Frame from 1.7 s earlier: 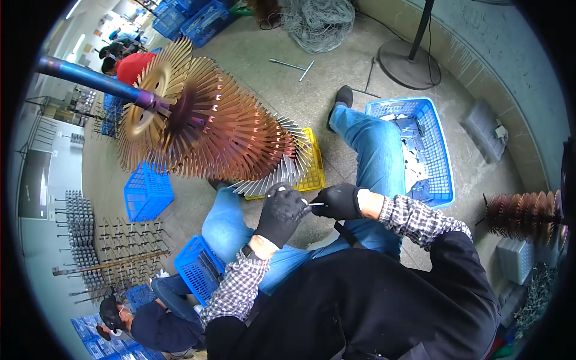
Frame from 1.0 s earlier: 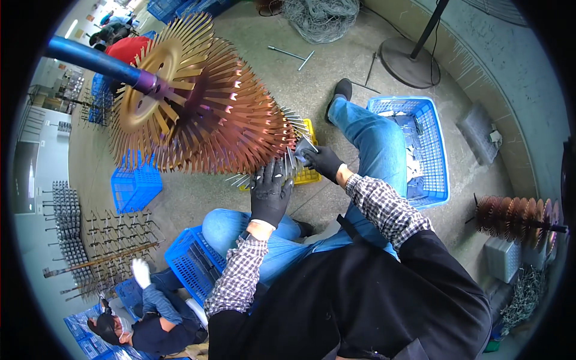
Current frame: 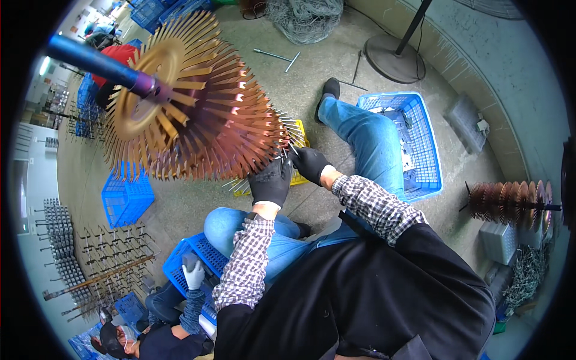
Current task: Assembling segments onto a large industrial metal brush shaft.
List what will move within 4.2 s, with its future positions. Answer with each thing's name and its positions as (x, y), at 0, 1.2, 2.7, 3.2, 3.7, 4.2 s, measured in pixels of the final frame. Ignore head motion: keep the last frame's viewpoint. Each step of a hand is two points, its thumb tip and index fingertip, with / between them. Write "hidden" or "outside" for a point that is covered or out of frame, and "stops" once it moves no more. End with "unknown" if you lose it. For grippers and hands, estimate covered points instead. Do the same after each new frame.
copper-colored spoked brush shaft: (209, 112) (216, 107) (224, 134) (206, 129) (205, 121) (204, 123)
thin gray metal plate: hidden hidden (383, 161) (390, 135) (314, 188) (307, 144)
left hand: (289, 163)/(279, 148) (292, 158)/(284, 145) (281, 174)/(277, 150) (296, 193)/(297, 175) (300, 199)/(302, 188) (298, 186)/(294, 166)
right hand: (293, 157)/(294, 156) (300, 160)/(296, 154) (389, 164)/(391, 161) (406, 139)/(399, 143) (330, 175)/(327, 177) (309, 144)/(310, 153)

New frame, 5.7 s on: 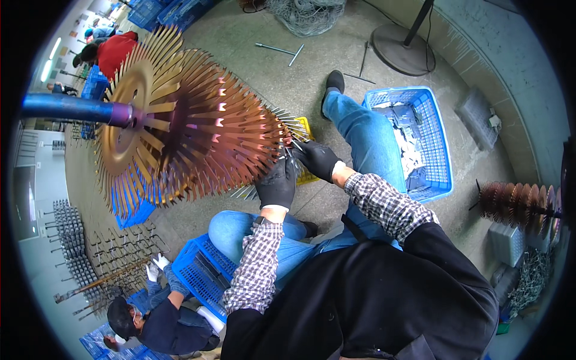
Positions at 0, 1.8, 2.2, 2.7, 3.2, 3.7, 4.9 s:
copper-colored spoked brush shaft: (203, 128) (202, 129) (200, 135) (221, 130) (208, 127) stops
thin gray metal plate: hidden hidden hidden (420, 169) (370, 146) (316, 191) (299, 138)
left hand: (292, 163)/(283, 149) (299, 158)/(289, 145) (290, 172)/(286, 173) (282, 163)/(280, 140) (321, 191)/(319, 176) (308, 197)/(309, 188) (294, 179)/(282, 160)
right hand: (298, 154)/(297, 148) (397, 160)/(403, 151) (368, 144)/(373, 135) (422, 165)/(420, 171) (381, 165)/(375, 148) (328, 185)/(327, 170) (299, 142)/(304, 147)

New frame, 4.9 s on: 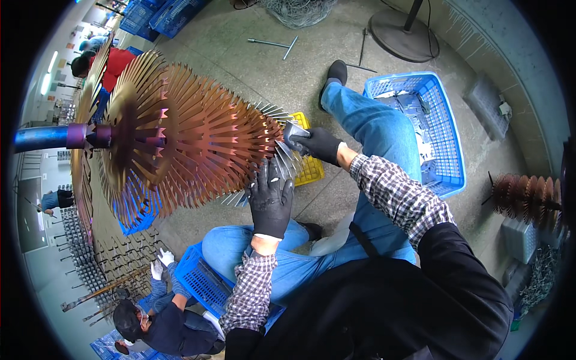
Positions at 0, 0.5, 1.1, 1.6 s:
thin gray metal plate: (295, 136) (293, 137) (289, 138) (285, 142)
left hand: (291, 183)/(276, 162) (287, 171)/(269, 153) (286, 150)/(273, 135) (286, 152)/(273, 139)

